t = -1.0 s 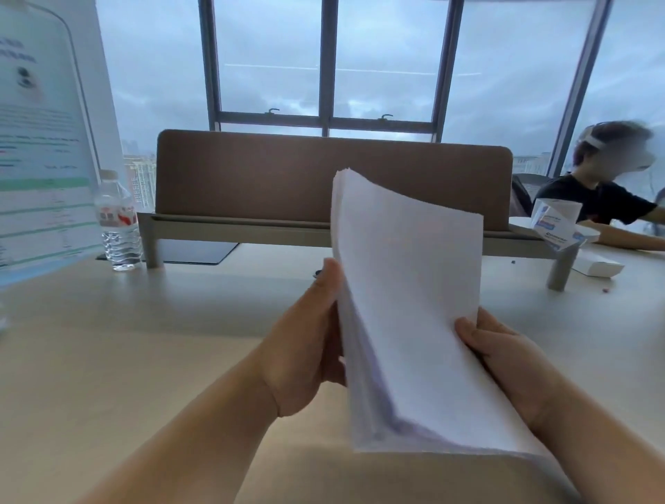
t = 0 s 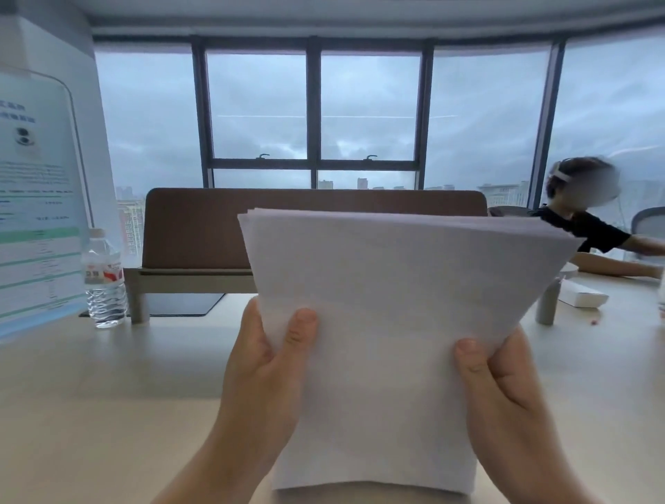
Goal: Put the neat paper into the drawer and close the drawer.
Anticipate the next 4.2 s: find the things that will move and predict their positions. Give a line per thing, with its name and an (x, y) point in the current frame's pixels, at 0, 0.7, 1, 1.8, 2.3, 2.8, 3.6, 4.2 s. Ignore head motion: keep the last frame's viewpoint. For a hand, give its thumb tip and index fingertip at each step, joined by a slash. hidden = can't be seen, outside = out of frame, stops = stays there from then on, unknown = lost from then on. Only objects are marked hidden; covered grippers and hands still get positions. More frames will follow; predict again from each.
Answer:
stack of white paper: (384, 343) (364, 347) (378, 325) hidden hidden hidden hidden hidden
left hand: (304, 316)/(301, 294) (294, 320)/(300, 337) (309, 312)/(309, 320) unknown
right hand: (463, 335)/(468, 314) (432, 362)/(430, 337) (458, 354)/(456, 336) unknown

